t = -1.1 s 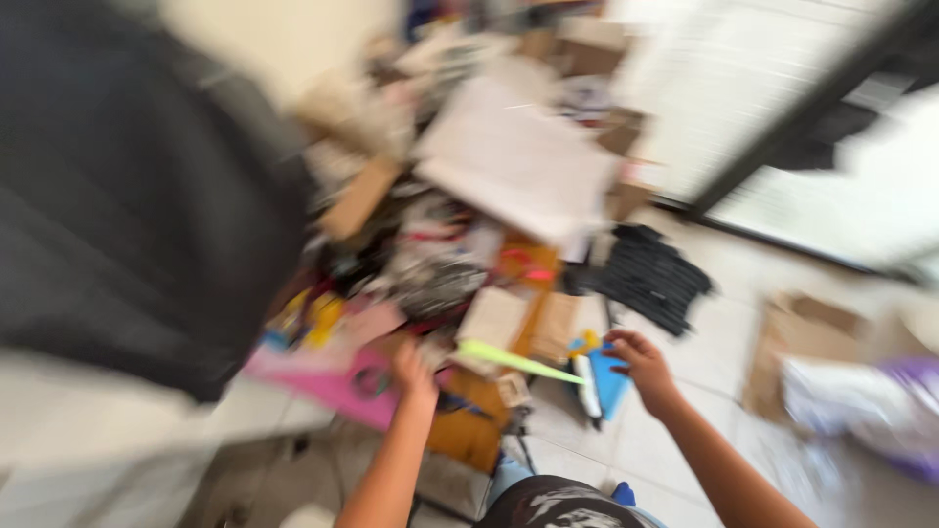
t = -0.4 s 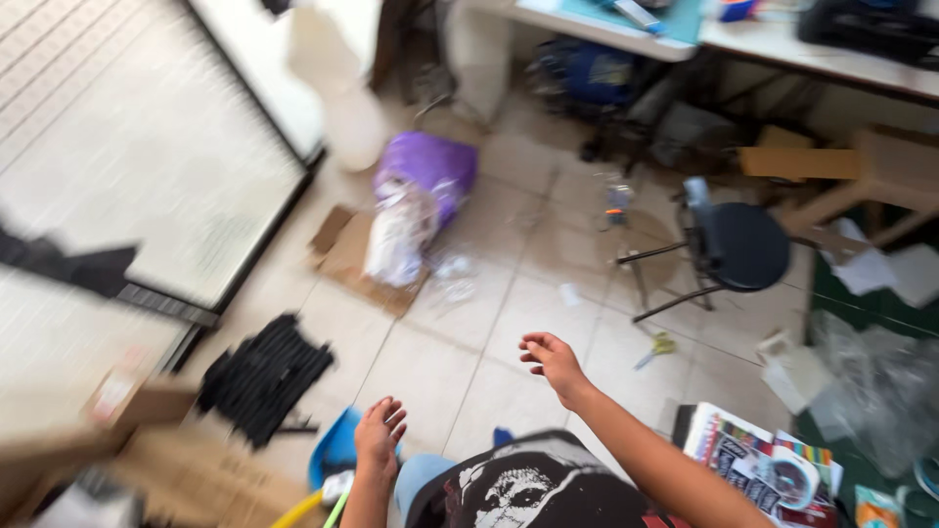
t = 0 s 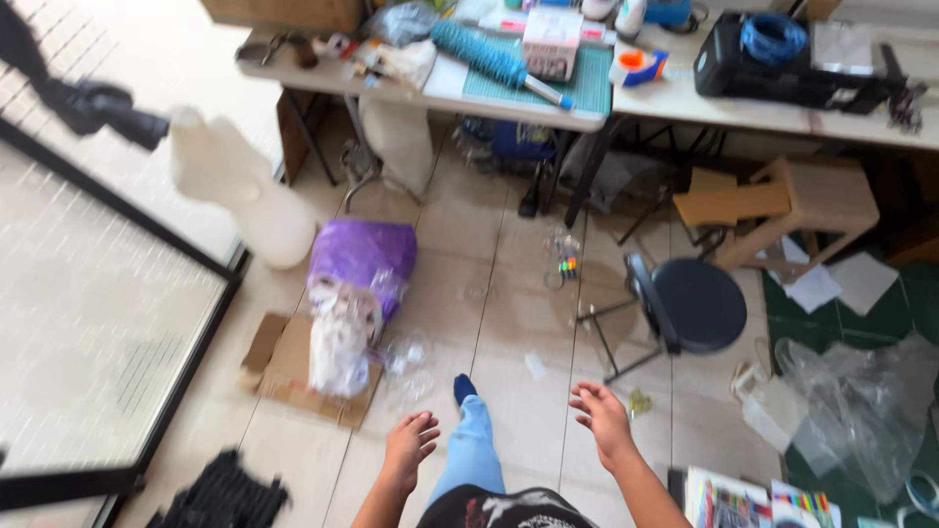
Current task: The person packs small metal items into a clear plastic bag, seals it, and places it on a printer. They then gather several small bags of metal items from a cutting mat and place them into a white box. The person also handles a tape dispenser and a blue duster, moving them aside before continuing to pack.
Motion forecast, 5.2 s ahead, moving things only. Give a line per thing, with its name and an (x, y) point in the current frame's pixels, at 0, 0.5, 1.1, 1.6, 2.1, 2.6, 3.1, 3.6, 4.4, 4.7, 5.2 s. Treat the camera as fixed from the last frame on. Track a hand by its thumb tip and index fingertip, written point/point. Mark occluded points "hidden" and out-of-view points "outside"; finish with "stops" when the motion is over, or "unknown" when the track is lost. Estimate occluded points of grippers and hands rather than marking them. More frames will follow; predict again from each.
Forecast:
clear bag of small silver beads: hidden (474, 3) (474, 3) (474, 3) (474, 3) (477, 11) outside (502, 19) (503, 33) (495, 35) (494, 46)
blue fluffy duster: (484, 56) (484, 56) (484, 56) (484, 56) (492, 87) (495, 107) (485, 64) stops
left hand: (426, 412)/(432, 411) (474, 197)/(478, 201) (478, 131)/(476, 137) (466, 26)/(456, 29) (468, 22)/(469, 27) (477, 23)/(480, 26) (477, 9)/(485, 6) (488, 52)/(495, 40) (494, 64)/(492, 63) (487, 62)/(481, 58) (487, 79)/(487, 71)
right hand: (585, 392)/(578, 387) (613, 252)/(610, 250) (578, 107)/(576, 111) (569, 115)/(568, 119) (569, 140)/(571, 147) (580, 134)/(580, 141) (524, 56)/(525, 61) (521, 65)/(522, 65) (515, 51)/(528, 37) (508, 60)/(510, 69) (508, 71)/(515, 73)

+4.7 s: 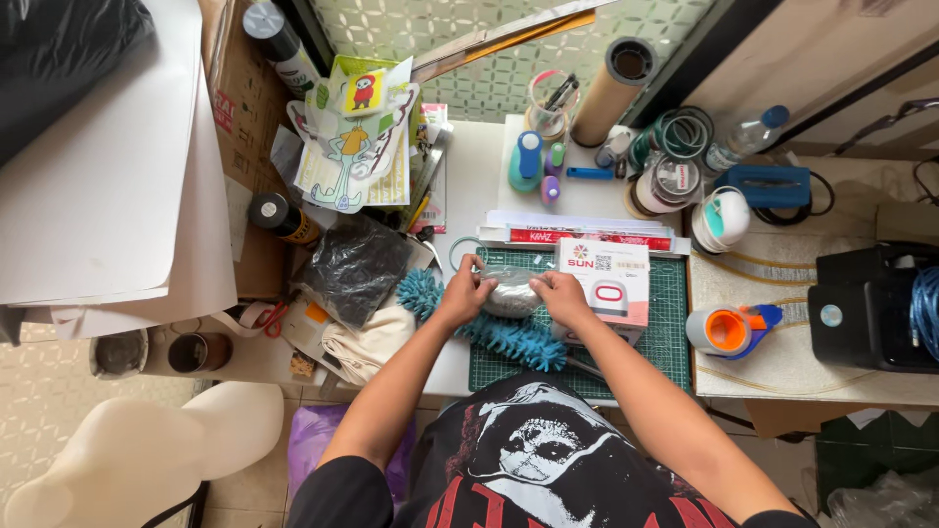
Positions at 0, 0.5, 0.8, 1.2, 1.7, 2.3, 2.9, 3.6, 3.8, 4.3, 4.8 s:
clear bag of small silver beads: (512, 295) (510, 298) (499, 296) (521, 298) (495, 277) (556, 279) (494, 274) (473, 292) (468, 296) (506, 287) (502, 295)
clear bag of metal findings: hidden hidden hidden hidden hidden (579, 282) (576, 291) (572, 301) (574, 303) (572, 301) (588, 283)
left hand: (494, 281)/(482, 269) (498, 319)/(495, 292) (498, 314)/(495, 290) (501, 317)/(509, 287) (480, 285)/(475, 279) (538, 293)/(522, 274) (485, 292)/(474, 287) (467, 304)/(456, 301) (463, 309)/(452, 306) (495, 304)/(483, 297) (497, 309)/(487, 304)
right hand: (525, 278)/(527, 281) (524, 279)/(533, 274) (505, 319)/(505, 292) (577, 322)/(606, 310) (635, 337)/(620, 344) (578, 266)/(585, 241) (591, 302)/(582, 274) (600, 321)/(574, 282) (601, 322)/(577, 285) (602, 318)/(573, 290) (624, 308)/(629, 298)

